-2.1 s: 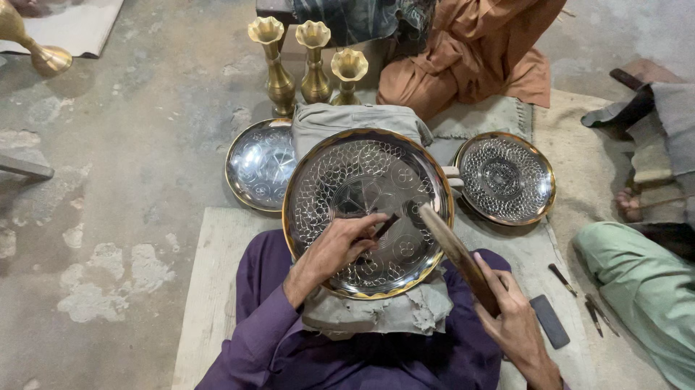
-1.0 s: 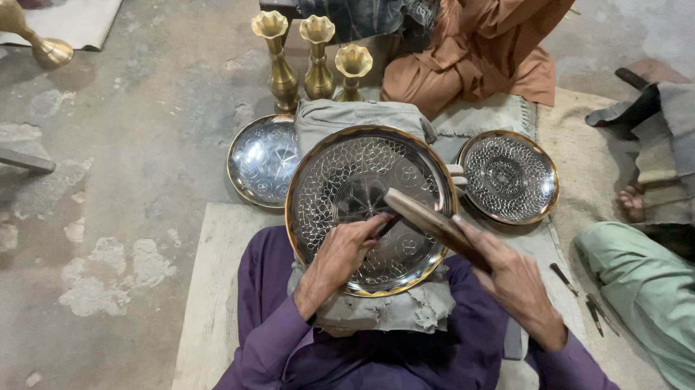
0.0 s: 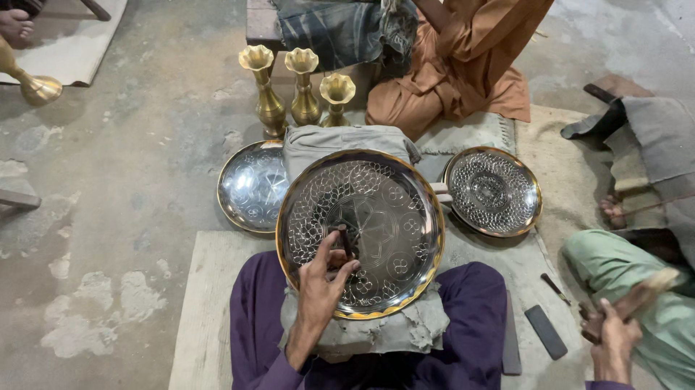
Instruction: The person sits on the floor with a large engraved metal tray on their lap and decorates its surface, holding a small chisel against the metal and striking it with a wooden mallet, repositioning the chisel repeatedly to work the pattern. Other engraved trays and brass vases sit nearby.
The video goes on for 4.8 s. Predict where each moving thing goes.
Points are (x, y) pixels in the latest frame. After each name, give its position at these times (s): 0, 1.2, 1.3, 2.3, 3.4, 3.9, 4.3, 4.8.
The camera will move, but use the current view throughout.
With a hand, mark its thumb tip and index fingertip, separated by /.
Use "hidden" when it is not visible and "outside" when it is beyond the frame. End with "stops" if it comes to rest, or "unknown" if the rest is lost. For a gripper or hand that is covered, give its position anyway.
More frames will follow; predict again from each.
wooden mallet: (632, 302) (439, 194) (424, 208) (433, 227) (481, 294) (461, 272) (464, 253) (447, 252)
small dark chisel: (345, 243) (357, 245) (357, 245) (356, 249) (393, 268) (384, 248) stops
left hand: (356, 263)/(341, 231) (360, 263)/(352, 233) (359, 263)/(352, 234) (359, 267)/(350, 239) (373, 281)/(398, 254) (369, 269)/(386, 236) (368, 271)/(386, 237) (364, 271)/(384, 234)
right hand: (603, 283)/(607, 288) (465, 231)/(453, 181) (455, 228)/(428, 193) (447, 228)/(401, 202) (472, 310)/(482, 283) (482, 314)/(480, 268) (477, 296)/(478, 243) (461, 290)/(458, 241)

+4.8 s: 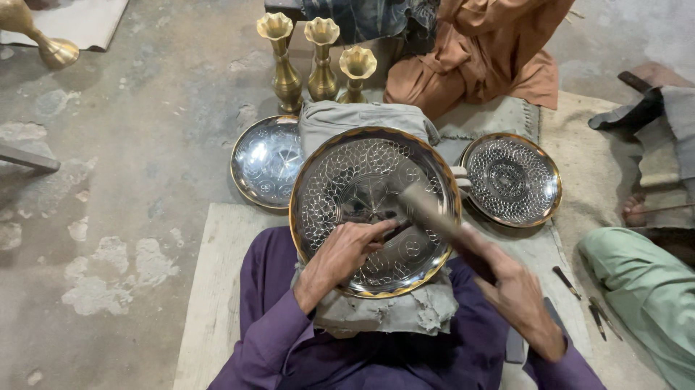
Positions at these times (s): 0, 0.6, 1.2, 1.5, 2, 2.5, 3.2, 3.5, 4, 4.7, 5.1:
wooden mallet: (458, 238) (463, 225) (446, 200) (440, 200) (431, 203) (440, 211) (471, 220) (449, 257) (461, 300) (458, 262) (463, 236)
small dark chisel: (395, 231) (387, 229) (369, 227) (360, 228) (349, 240) (355, 237) (383, 233) (390, 243) (408, 262) (382, 231) (384, 233)
left hand: (373, 252)/(396, 217) (375, 248)/(385, 215) (366, 245)/(365, 215) (367, 246)/(355, 218) (362, 250)/(343, 227) (363, 249)/(352, 229) (376, 253)/(380, 223) (380, 260)/(395, 228) (381, 271)/(405, 254) (372, 252)/(382, 220) (374, 253)/(384, 218)
right hand: (470, 277)/(471, 229) (485, 257)/(478, 211) (470, 228)/(457, 184) (453, 214)/(429, 176) (436, 207)/(390, 182) (450, 214)/(409, 187) (473, 264)/(474, 211) (476, 298)/(470, 247) (471, 333)/(478, 294) (477, 299)/(473, 252) (481, 279)/(477, 224)

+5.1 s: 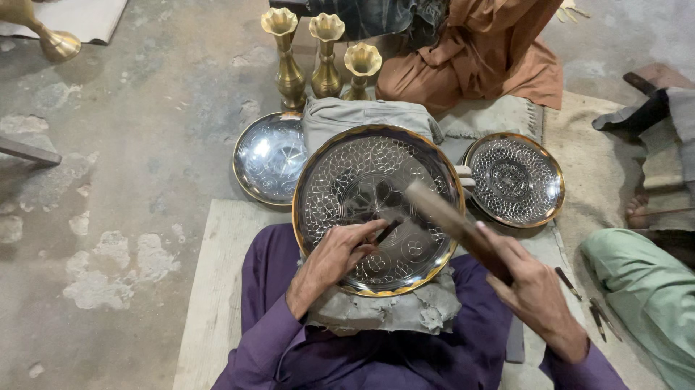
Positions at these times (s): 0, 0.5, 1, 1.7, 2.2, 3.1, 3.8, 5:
wooden mallet: (465, 235) (449, 211) (456, 214) (438, 211) (438, 203) (405, 191) (439, 216) (470, 294)
small dark chisel: (387, 232) (377, 231) (377, 228) (349, 243) (347, 242) (353, 238) (372, 232) (395, 249)
left hand: (376, 251)/(387, 217) (371, 250)/(374, 217) (370, 248)/(375, 218) (361, 249)/(344, 231) (361, 251)/(347, 237) (366, 251)/(349, 224) (366, 252)/(366, 222) (383, 256)/(406, 235)
right hand: (482, 278)/(480, 224) (478, 252)/(462, 197) (484, 239)/(464, 189) (449, 212)/(399, 187) (446, 215)/(406, 179) (444, 220)/(411, 167) (466, 238)/(442, 192) (482, 331)/(488, 283)

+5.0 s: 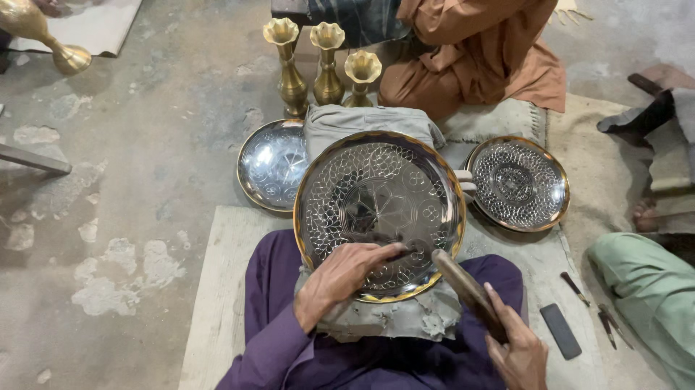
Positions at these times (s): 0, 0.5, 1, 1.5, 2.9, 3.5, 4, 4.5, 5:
wooden mallet: (475, 300) (470, 255) (441, 209) (428, 200) (508, 284) (462, 240) (412, 201) (433, 206) (478, 224)
small dark chisel: (397, 255) (372, 238) (366, 239) (358, 239) (405, 263) (361, 241) (358, 243) (369, 241) (393, 249)
left hand: (386, 262)/(409, 240) (373, 259)/(367, 229) (368, 258)/(362, 231) (366, 259)/(356, 234) (389, 275)/(410, 251) (371, 260)/(356, 232) (371, 260)/(356, 233) (370, 262)/(364, 232) (382, 268)/(390, 237)
right hand: (488, 338)/(493, 289) (486, 284)/(465, 233) (468, 234)/(446, 185) (451, 221)/(425, 174) (480, 308)/(495, 289) (480, 259)/(451, 218) (451, 230)/(413, 184) (458, 240)/(439, 186) (480, 266)/(489, 217)

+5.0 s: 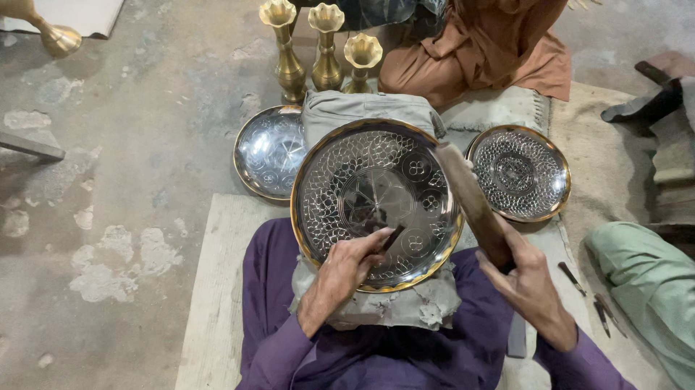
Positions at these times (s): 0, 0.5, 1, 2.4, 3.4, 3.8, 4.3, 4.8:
wooden mallet: (478, 213) (504, 267) (479, 298) (414, 200) (500, 275) (464, 287) (461, 270) (450, 220)
small dark chisel: (391, 238) (403, 252) (399, 264) (349, 237) (406, 257) (407, 258) (395, 243) (355, 239)
left hand: (380, 257)/(389, 226) (382, 267)/(405, 240) (387, 274)/(412, 256) (362, 254)/(346, 229) (386, 270)/(413, 248) (385, 272)/(411, 249) (380, 262)/(393, 231) (368, 253)/(351, 226)
right hand: (478, 256)/(488, 206) (483, 296)/(510, 258) (472, 327)/(491, 286) (442, 220)/(403, 172) (485, 299)/(509, 270) (477, 323)/(481, 292) (485, 310)/(486, 271) (468, 240)/(440, 197)

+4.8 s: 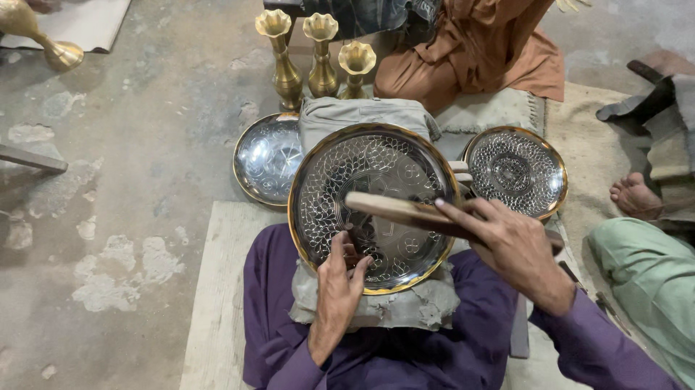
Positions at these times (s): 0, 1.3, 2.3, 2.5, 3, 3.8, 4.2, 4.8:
wooden mallet: (447, 221) (460, 229) (467, 305) (476, 297) (473, 295) (476, 246) (458, 233) (416, 206)
small dark chisel: (354, 243) (375, 242) (409, 270) (403, 256) (413, 266) (396, 245) (366, 241) (352, 246)
left hand: (368, 257)/(350, 230) (374, 261)/(371, 229) (389, 282)/(412, 263) (391, 272)/(412, 244) (389, 278)/(417, 256) (381, 265)/(393, 234) (372, 259)/(361, 230) (369, 258)/(350, 234)
right hand: (466, 241)/(437, 199) (488, 242)/(446, 204) (482, 336)/(485, 304) (486, 335)/(493, 298) (487, 323)/(490, 295) (492, 282)/(493, 242) (484, 268)/(471, 219) (439, 212)/(398, 184)

